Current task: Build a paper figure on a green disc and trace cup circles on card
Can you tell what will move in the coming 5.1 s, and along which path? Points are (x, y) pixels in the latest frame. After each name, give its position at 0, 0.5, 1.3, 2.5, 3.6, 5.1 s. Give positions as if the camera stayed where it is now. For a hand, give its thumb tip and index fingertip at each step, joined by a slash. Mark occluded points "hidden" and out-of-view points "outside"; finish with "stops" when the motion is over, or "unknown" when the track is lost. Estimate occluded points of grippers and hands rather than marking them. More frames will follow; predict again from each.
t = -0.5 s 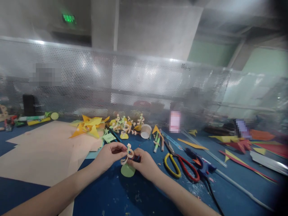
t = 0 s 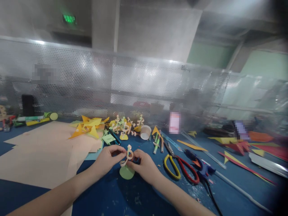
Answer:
blue hot glue gun: (201, 166) (201, 166) (201, 166) (208, 168) (172, 163) (152, 165)
left hand: (126, 154)/(127, 154) (128, 155)/(127, 156) (126, 152)/(126, 153) (126, 157)/(129, 146) (127, 159)/(127, 150) (127, 160)/(128, 154)
right hand: (127, 162)/(129, 164) (128, 162)/(127, 161) (208, 181)/(211, 185) (208, 165)/(206, 162) (163, 169)/(164, 180) (146, 170)/(143, 172)

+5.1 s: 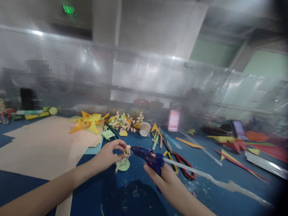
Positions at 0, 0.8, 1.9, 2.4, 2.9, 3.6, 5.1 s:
paper spiral figure on green disc: (125, 159) (125, 159) (124, 158) (124, 159) (124, 158) (123, 157) (129, 155)
blue hot glue gun: (151, 160) (151, 161) (189, 147) (220, 168) (215, 179) stops
left hand: (127, 155)/(127, 149) (129, 155)/(127, 148) (128, 155)/(128, 146) (128, 155)/(127, 151) (125, 155)/(127, 153) (125, 153)/(126, 151) (125, 155)/(128, 155)
right hand: (145, 165)/(142, 166) (144, 166)/(140, 161) (180, 147)/(180, 157) (216, 178)/(207, 173) (182, 166)/(195, 180) (127, 156)/(126, 150) (132, 147)/(133, 146)

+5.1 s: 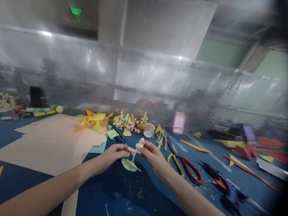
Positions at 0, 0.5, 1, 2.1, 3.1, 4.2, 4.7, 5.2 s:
paper spiral figure on green disc: (135, 155) (133, 158) (134, 157) (132, 164) (141, 168) (142, 169) (143, 169) (145, 174)
blue hot glue gun: (226, 185) (226, 185) (226, 185) (226, 185) (238, 180) (185, 156) (180, 159) (182, 159)
left hand: (130, 155)/(133, 155) (135, 161)/(135, 155) (130, 161)/(136, 152) (133, 154)/(132, 151) (137, 159)/(137, 156) (132, 160)/(134, 163) (138, 152)/(145, 159) (140, 153)/(148, 167)
right hand: (137, 147)/(138, 147) (136, 150)/(136, 149) (135, 149)/(135, 149) (156, 166)/(154, 159) (233, 177)/(227, 183) (173, 159)/(170, 160) (168, 163)/(163, 163) (169, 163)/(165, 168)

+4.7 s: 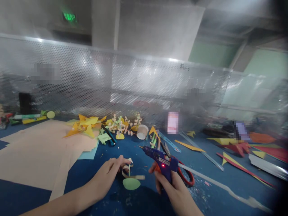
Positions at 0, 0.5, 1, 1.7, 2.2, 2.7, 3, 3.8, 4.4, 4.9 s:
paper spiral figure on green disc: (130, 175) (131, 180) (129, 170) (122, 163) (123, 165) (125, 169) stops
blue hot glue gun: (163, 163) (164, 163) (167, 162) (157, 170) (155, 173) (150, 180) (150, 181) (149, 183) stops
left hand: (124, 157)/(132, 164) (127, 158)/(135, 173) (125, 151)/(131, 165) (125, 156)/(122, 160) (125, 159)/(124, 151) (128, 163)/(127, 156) (128, 163)/(127, 157) (128, 162)/(127, 155) stops
right hand: (154, 167)/(151, 167) (154, 168)/(152, 172) (156, 166)/(156, 168) (148, 176)/(146, 179) (147, 179)/(143, 180) (145, 188)/(143, 185) (146, 187)/(145, 187) (147, 188)/(145, 184) stops

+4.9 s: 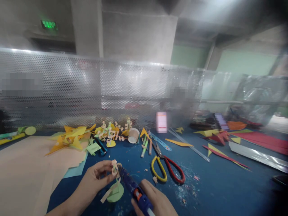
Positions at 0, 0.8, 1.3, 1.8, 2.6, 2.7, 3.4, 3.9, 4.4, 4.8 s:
paper spiral figure on green disc: (116, 181) (114, 179) (115, 183) (115, 185) (115, 185) (115, 185) (115, 184) (115, 181) (112, 181) (110, 178)
blue hot glue gun: (137, 192) (204, 161) (200, 179) stops
left hand: (116, 173)/(116, 165) (116, 172)/(116, 163) (116, 177)/(117, 168) (116, 178)/(118, 168) (117, 180)/(118, 172) (117, 180)/(117, 174) (117, 179)/(118, 178) (116, 176)/(116, 175) (114, 174)/(114, 173) (112, 171)/(114, 169)
right hand: (137, 198)/(136, 194) (196, 160)/(199, 175) (142, 167)/(141, 172) (121, 173)/(118, 174) (118, 173)/(114, 172) (118, 173)/(114, 172) (118, 172)/(116, 175) (125, 172)/(121, 172) (116, 183)/(117, 175) (117, 185)/(115, 178)

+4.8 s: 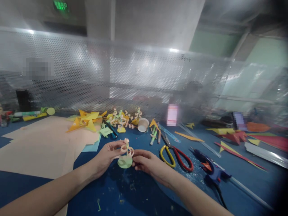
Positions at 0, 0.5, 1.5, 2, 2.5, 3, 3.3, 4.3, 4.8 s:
paper spiral figure on green disc: (126, 154) (136, 151) (132, 151) (131, 148) (131, 148) (131, 147) (130, 145) (123, 138) (122, 139)
left hand: (127, 148)/(129, 148) (123, 143)/(127, 144) (130, 158)/(130, 157) (129, 155)/(128, 156) (129, 155)/(127, 158) (129, 154)/(126, 158) (129, 153)/(128, 155) (123, 146)/(123, 146) (122, 145)/(121, 145)
right hand: (131, 161)/(129, 156) (132, 159)/(132, 152) (133, 159)/(133, 153) (132, 159)/(132, 152) (137, 150)/(134, 146) (136, 155)/(136, 155) (138, 154)/(135, 151) (167, 148)/(173, 153) (167, 152)/(173, 156)

